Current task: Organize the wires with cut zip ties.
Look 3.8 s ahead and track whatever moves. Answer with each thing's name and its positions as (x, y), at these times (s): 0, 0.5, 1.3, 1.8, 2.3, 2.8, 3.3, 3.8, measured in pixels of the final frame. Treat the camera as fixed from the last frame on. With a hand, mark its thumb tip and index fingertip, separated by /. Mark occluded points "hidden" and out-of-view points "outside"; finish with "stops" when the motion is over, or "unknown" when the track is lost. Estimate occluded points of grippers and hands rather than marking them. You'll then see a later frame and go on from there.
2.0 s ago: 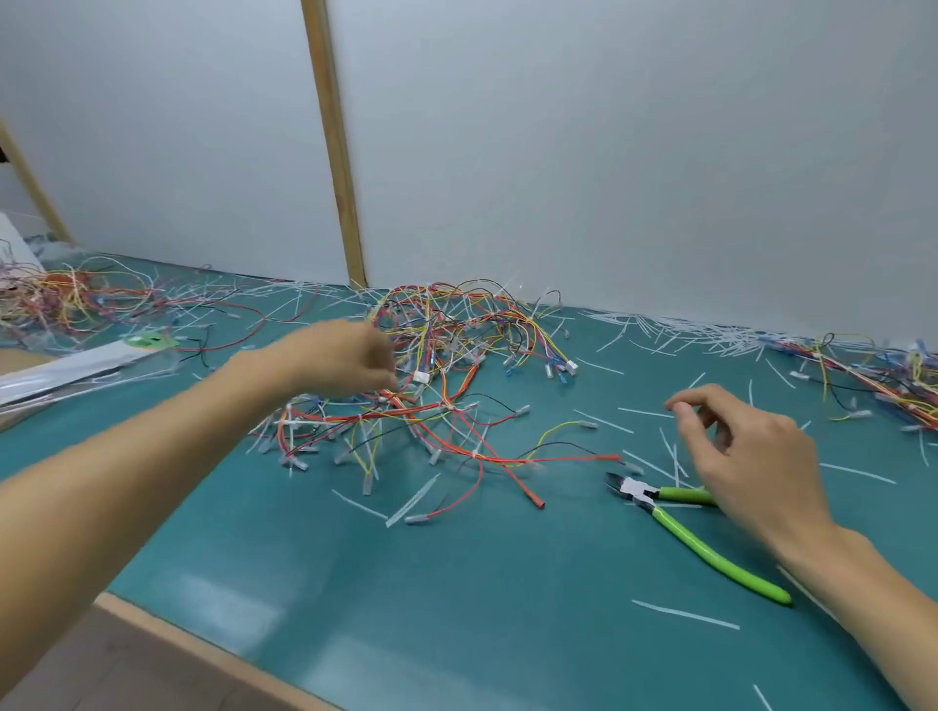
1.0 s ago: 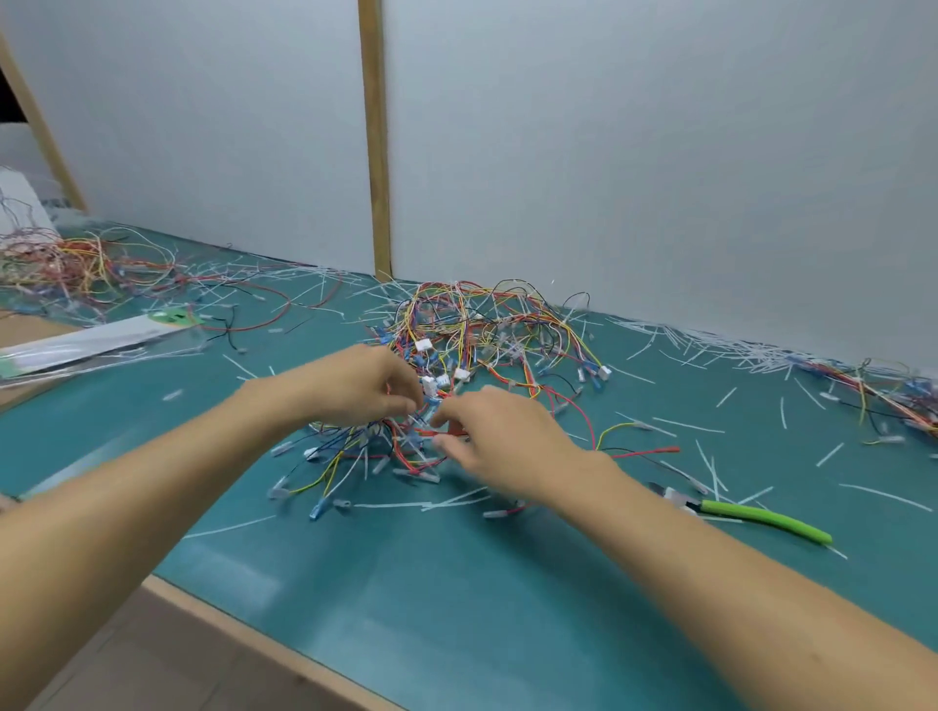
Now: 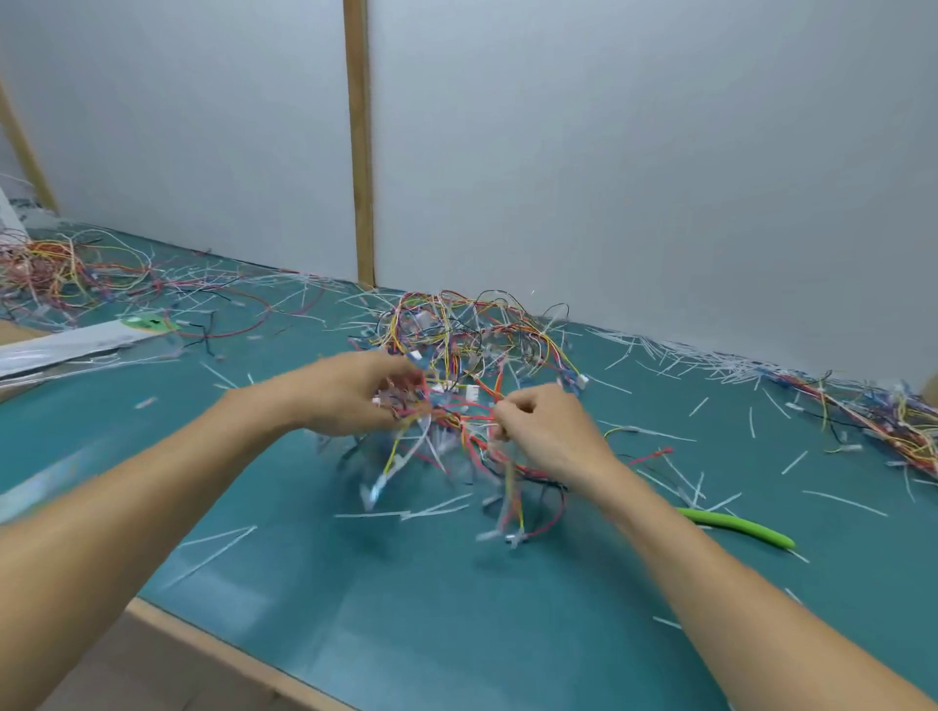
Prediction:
multicolored wire harness with blue connectors: (469, 418) (430, 423) (612, 355) (613, 355) (631, 372) (720, 346) (707, 397) (755, 428)
tangled pile of multicolored wires: (454, 367) (471, 373) (468, 379) (488, 384) (477, 379) (462, 375) (527, 402) (508, 379)
left hand: (403, 417)/(416, 386) (415, 383)/(434, 381) (392, 281)/(420, 307) (469, 380)/(453, 381) (372, 353)/(358, 376) (319, 343)/(312, 381) (507, 345)/(501, 334) (593, 329)/(589, 361)
right hand: (503, 417)/(511, 449) (398, 438)/(426, 452) (609, 336)/(588, 340) (626, 328)/(611, 335) (663, 336)/(648, 343) (805, 342)/(783, 331) (739, 343)/(731, 346) (777, 390)/(780, 392)

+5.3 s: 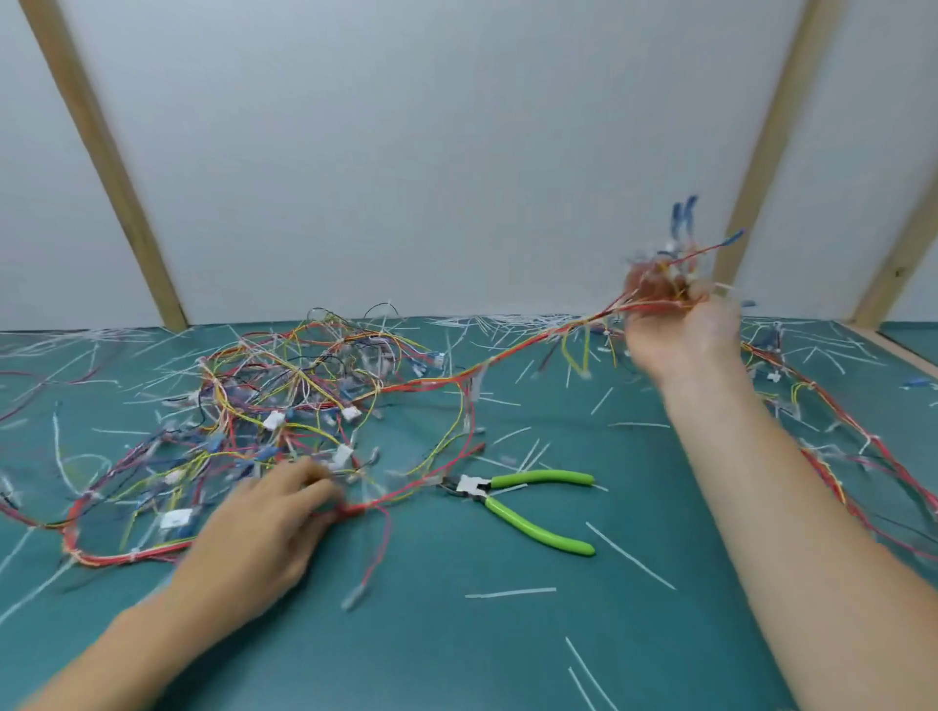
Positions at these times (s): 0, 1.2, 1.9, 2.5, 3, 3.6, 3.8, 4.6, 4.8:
green-handled cutting pliers: (516, 500) (516, 500) (516, 500) (516, 500) (516, 500) (516, 500) (516, 500) (638, 333) (577, 342)
multicolored wire harness with blue connectors: (586, 323) (663, 369) (557, 331) (519, 411) (495, 410) (478, 417) (422, 392) (467, 402) (528, 426)
tangled pile of multicolored wires: (256, 418) (186, 405) (178, 413) stops
left hand: (335, 515)/(346, 513) (249, 409)/(258, 391) (555, 430)/(570, 420) (468, 419)/(455, 426) (469, 392)/(485, 395) (435, 382)/(443, 390) (353, 361)/(363, 367) (412, 375)/(418, 409) (479, 409)/(489, 425)
right hand: (667, 269)/(685, 260) (740, 251)/(750, 252) (576, 239)/(527, 221) (567, 345)/(555, 345) (506, 380)/(493, 381) (503, 425)/(488, 391) (492, 527)/(497, 469) (614, 323)/(588, 347) (527, 378)/(550, 374)

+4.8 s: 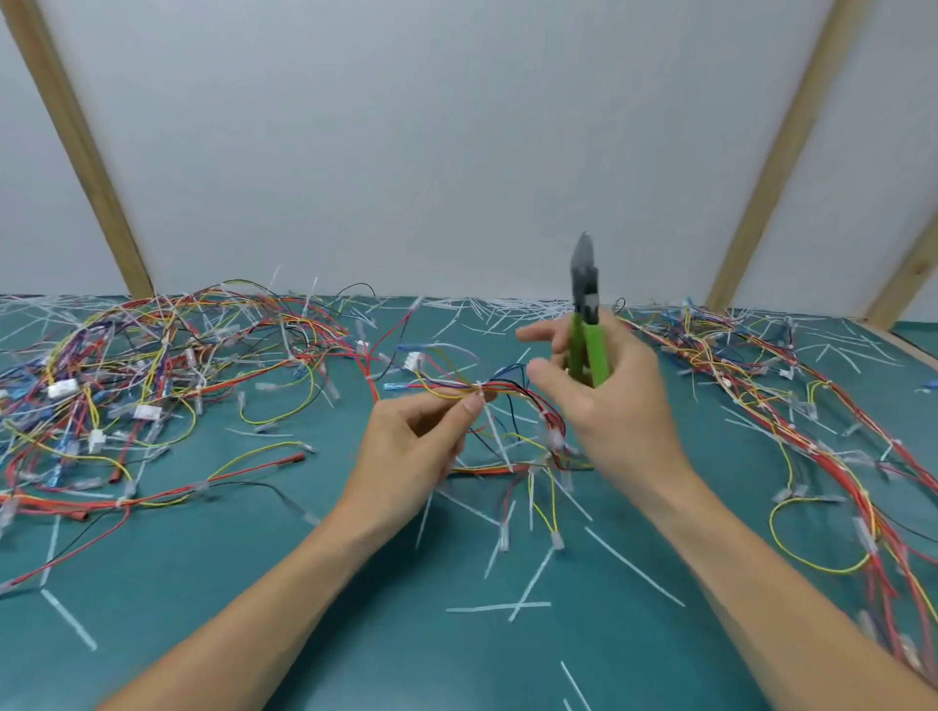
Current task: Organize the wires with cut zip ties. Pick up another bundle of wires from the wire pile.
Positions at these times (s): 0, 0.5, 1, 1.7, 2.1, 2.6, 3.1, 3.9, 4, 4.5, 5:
green-handled cutting pliers: (588, 325) (559, 367) (547, 412) (553, 380) (579, 363) (541, 400) (610, 367) (588, 388) (583, 386) (612, 346) (522, 409)
multicolored wire harness with blue connectors: (528, 418) (513, 435) (495, 450) (507, 438) (514, 442) (507, 449) (548, 398) (527, 407) (521, 408) (456, 397) (446, 405)
left hand: (473, 397)/(483, 415) (473, 417)/(483, 399) (433, 377)/(449, 393) (438, 388)/(443, 381) (436, 387)/(440, 372) (450, 391)/(457, 366) (484, 428)/(498, 432) (506, 452)/(512, 461) (522, 451)/(513, 467) (459, 401)/(463, 424) (448, 406)/(465, 390)
right hand: (530, 363)/(557, 359) (507, 407)/(533, 399) (490, 422)/(488, 409) (513, 400)/(510, 390) (535, 387)/(552, 395) (507, 414)/(514, 425) (564, 354)/(568, 358) (540, 365)/(548, 369) (535, 367)/(541, 372) (578, 355)/(570, 358) (475, 423)/(472, 426)

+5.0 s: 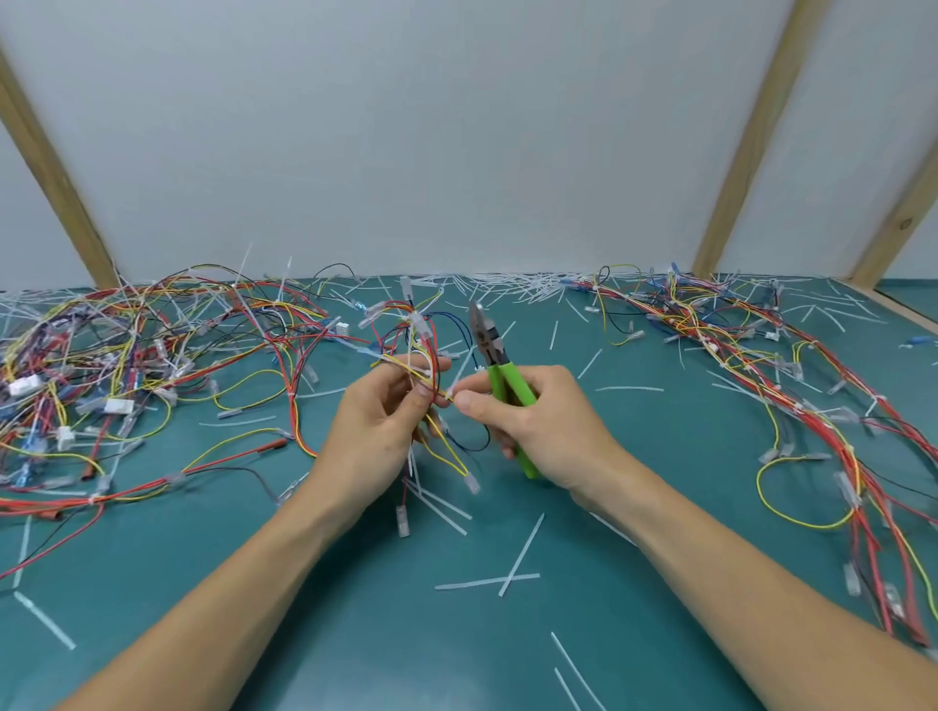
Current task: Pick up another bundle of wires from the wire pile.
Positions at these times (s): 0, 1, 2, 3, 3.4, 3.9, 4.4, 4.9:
green-handled cutting pliers: (504, 381) (523, 358) (565, 330) (512, 382) (556, 368) (581, 370) (583, 367) (580, 360)
multicolored wire harness with blue connectors: (425, 381) (437, 376) (470, 395) (471, 376) (484, 378) (506, 373) (514, 373) (496, 362)
left hand: (428, 383)/(445, 365) (434, 384)/(453, 367) (466, 428)/(487, 440) (448, 393)/(451, 328) (370, 358)/(405, 352) (477, 420)/(465, 403) (482, 449)/(475, 401) (445, 380)/(447, 396)
right hand: (456, 398)/(453, 401) (474, 383)/(483, 380) (516, 333)/(519, 342) (460, 383)/(471, 408) (517, 353)/(516, 365) (544, 340)/(545, 352) (547, 340)/(545, 357) (545, 333)/(539, 360)

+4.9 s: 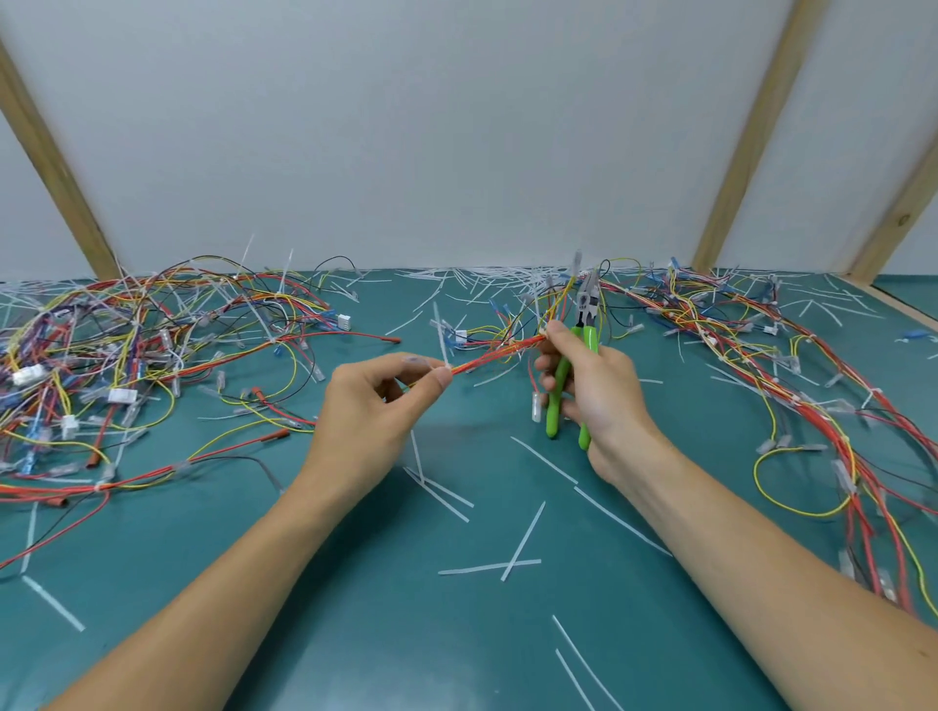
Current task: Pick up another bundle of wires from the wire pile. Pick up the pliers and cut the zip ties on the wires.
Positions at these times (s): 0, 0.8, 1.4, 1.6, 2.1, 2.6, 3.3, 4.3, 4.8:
green-handled cutting pliers: (580, 352) (540, 356) (628, 360) (619, 355) (586, 351) (624, 331) (633, 335) (510, 362) (515, 347)
multicolored wire harness with blue connectors: (498, 353) (490, 366) (577, 362) (571, 355) (561, 351) (563, 337) (569, 332) (578, 340) (498, 376)
left hand: (447, 370)/(449, 386) (447, 395)/(475, 323) (474, 399)/(473, 441) (452, 368)/(451, 417) (459, 391)/(466, 424) (333, 352)/(347, 326) (446, 421)/(466, 424) (472, 408)/(446, 355) (456, 404)/(404, 419)
right hand: (546, 325)/(540, 351) (487, 359)/(504, 366) (604, 336)/(608, 332) (592, 334)/(603, 322) (561, 345)/(567, 336) (605, 357)/(607, 339) (608, 339)/(617, 333) (518, 391)/(502, 360) (504, 367)/(498, 346)

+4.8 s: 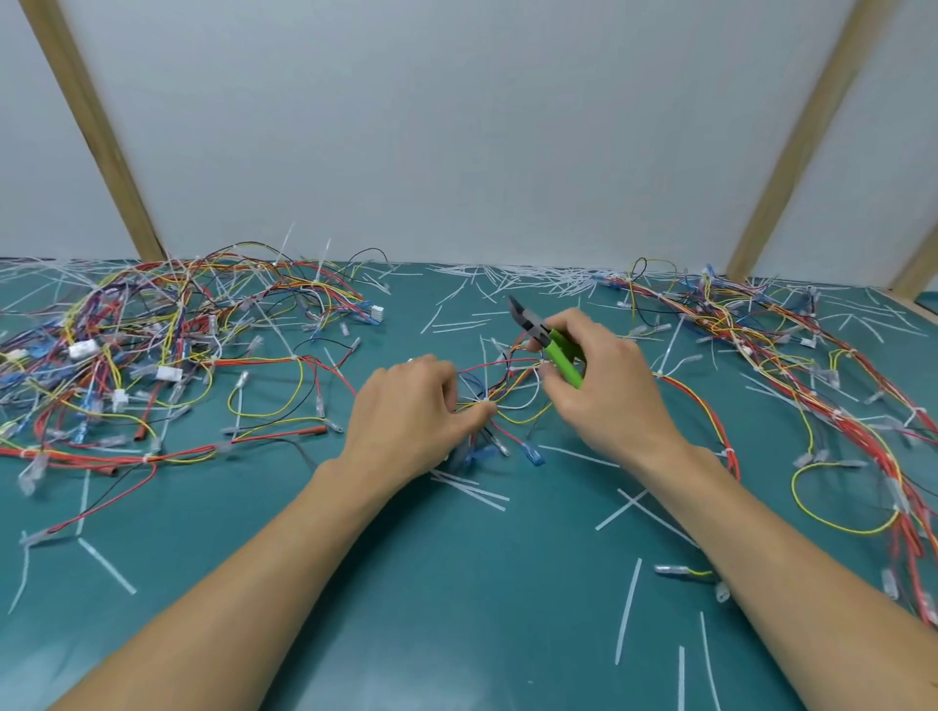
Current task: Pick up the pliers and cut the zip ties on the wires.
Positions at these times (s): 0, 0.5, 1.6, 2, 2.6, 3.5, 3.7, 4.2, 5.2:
green-handled cutting pliers: (553, 346) (526, 363) (528, 369) (511, 384) (530, 373) (546, 348) (558, 339) (552, 362) (540, 381)
multicolored wire harness with blue connectors: (535, 374) (556, 384) (573, 379) (573, 373) (583, 377) (531, 374) (530, 366) (511, 373) (518, 381)
left hand: (491, 400)/(439, 411) (493, 405)/(491, 404) (460, 367)/(463, 345) (473, 388)/(470, 386) (463, 381)/(472, 385) (495, 371)/(459, 394) (480, 363)/(463, 381) (458, 368)/(463, 398) (467, 368)/(469, 382)
right hand: (541, 366)/(536, 344) (525, 387)/(519, 375) (534, 402)/(514, 379) (520, 417)/(484, 374) (545, 419)/(494, 378) (547, 392)/(499, 325) (559, 385)/(512, 319) (519, 367)/(538, 378) (516, 388)/(526, 377)

